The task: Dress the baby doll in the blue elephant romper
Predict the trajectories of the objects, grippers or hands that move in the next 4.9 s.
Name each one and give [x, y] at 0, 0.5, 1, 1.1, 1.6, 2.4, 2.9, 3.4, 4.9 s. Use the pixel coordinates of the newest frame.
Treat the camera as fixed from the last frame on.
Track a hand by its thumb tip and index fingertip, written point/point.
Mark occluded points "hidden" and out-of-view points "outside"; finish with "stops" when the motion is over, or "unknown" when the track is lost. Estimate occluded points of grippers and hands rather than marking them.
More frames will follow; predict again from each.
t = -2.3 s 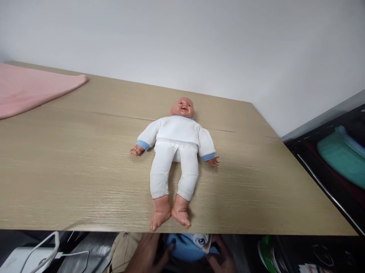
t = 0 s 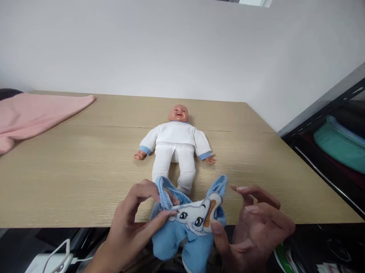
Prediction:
blue elephant romper: [187, 231] [176, 236] [178, 236] [175, 236] [175, 229] [163, 230] [162, 227] [167, 224] [171, 217]
left hand: [169, 207]/[162, 202] [174, 243]/[171, 219] [169, 272]/[184, 212] outside/[180, 228] [164, 201]/[177, 188] [141, 231]/[162, 215] [147, 198]/[161, 194] [161, 230]/[161, 199] [160, 191]/[159, 185]
right hand: [219, 213]/[249, 207] [184, 231]/[189, 225] [184, 257]/[182, 236] [187, 245]/[178, 230] outside/[176, 241] [169, 231]/[157, 205] outside/[147, 218] [164, 220]/[163, 216] [177, 194]/[174, 180]

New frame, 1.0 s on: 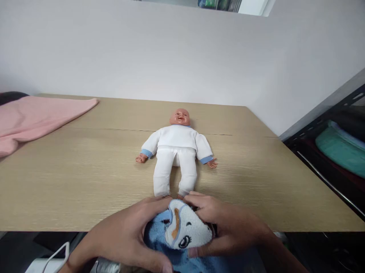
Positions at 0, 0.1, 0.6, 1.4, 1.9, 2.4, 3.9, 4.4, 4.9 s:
blue elephant romper: [180, 243] [177, 243] [177, 235] [165, 236] [164, 233] [168, 230] [172, 222] [174, 219] [177, 208]
left hand: outside/[185, 217] outside/[182, 235] [166, 206]/[178, 192] [142, 237]/[163, 220] [149, 202]/[162, 199] [162, 236]/[162, 203] [161, 195]/[160, 189] [163, 208]/[162, 187] [159, 195]/[158, 181]
right hand: [186, 265]/[184, 243] [189, 252]/[180, 237] outside/[178, 248] [171, 237]/[158, 210] outside/[149, 224] [166, 225]/[164, 222] [178, 198]/[175, 184] [183, 202]/[176, 178] [183, 199]/[176, 172]

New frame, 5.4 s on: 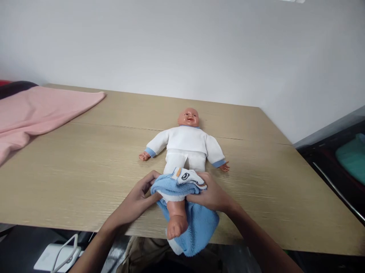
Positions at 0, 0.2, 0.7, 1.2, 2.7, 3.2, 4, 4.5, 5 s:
blue elephant romper: [186, 203] [185, 198] [185, 204] [185, 202] [197, 194] [199, 191] [202, 190] [202, 195] [202, 202]
left hand: [165, 188]/[164, 186] [164, 185]/[164, 180] [158, 182]/[162, 183] [156, 170]/[156, 174] [177, 211]/[188, 198] [202, 186]/[203, 187] [206, 195]/[209, 189] [205, 205]/[211, 196] [196, 205]/[205, 195]
right hand: [187, 192]/[185, 189] [185, 190]/[182, 178] [195, 188]/[200, 191] [199, 187]/[193, 185] [210, 179]/[196, 175] [207, 209]/[196, 184] [213, 211]/[206, 206] [214, 181]/[210, 180] [216, 201]/[214, 189]

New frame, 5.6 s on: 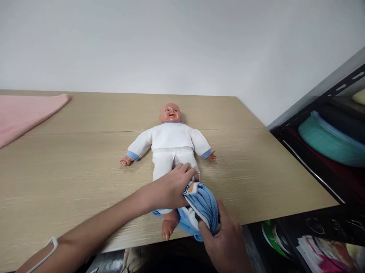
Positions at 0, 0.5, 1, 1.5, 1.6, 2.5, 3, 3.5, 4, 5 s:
blue elephant romper: [197, 209] [199, 207] [194, 205] [192, 203] [193, 204] [195, 196] [192, 194] [192, 192] [191, 193] [195, 192]
left hand: [190, 196]/[197, 185] [190, 200]/[196, 182] [192, 199]/[198, 177] [188, 200]/[198, 175] [186, 203]/[198, 176] [192, 208]/[198, 180] [201, 190]/[206, 177] [197, 188]/[202, 179] [195, 188]/[199, 179] [199, 202]/[196, 177]
right hand: [204, 217]/[204, 199] [207, 213]/[205, 198] [200, 213]/[203, 192] [204, 202]/[205, 192] [205, 200]/[204, 192] [212, 196]/[210, 191] [214, 185]/[209, 181] [208, 184]/[206, 185] [207, 184]/[207, 179] [210, 189]/[207, 181]

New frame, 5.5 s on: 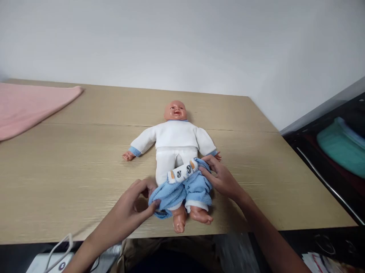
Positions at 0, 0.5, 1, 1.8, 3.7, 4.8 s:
blue elephant romper: [182, 190] [183, 179] [180, 177] [181, 173] [176, 157] [175, 161]
left hand: [159, 196]/[155, 196] [158, 167]/[158, 167] [160, 161]/[159, 159] unknown
right hand: [199, 167]/[200, 165] [199, 157]/[200, 155] [192, 154]/[193, 151] [202, 157]/[191, 158] [200, 137]/[197, 141] [196, 140]/[197, 144]

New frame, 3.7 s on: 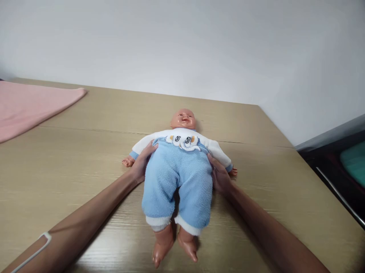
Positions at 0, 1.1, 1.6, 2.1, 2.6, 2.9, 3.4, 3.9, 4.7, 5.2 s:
left hand: [161, 145]/[163, 141] [158, 149]/[159, 153] [156, 144]/[158, 146] [153, 140]/[155, 144] [152, 142]/[151, 144] [150, 142]/[150, 143] [148, 152]/[147, 149] [140, 138]/[142, 143] [156, 129]/[153, 133] unknown
right hand: [207, 153]/[203, 156] [203, 154]/[203, 158] [207, 149]/[206, 152] [206, 152]/[209, 149] [156, 126]/[150, 124] [150, 141]/[140, 141] [160, 131]/[149, 127] [160, 139]/[163, 139] [171, 134]/[179, 131] [173, 133]/[181, 131]

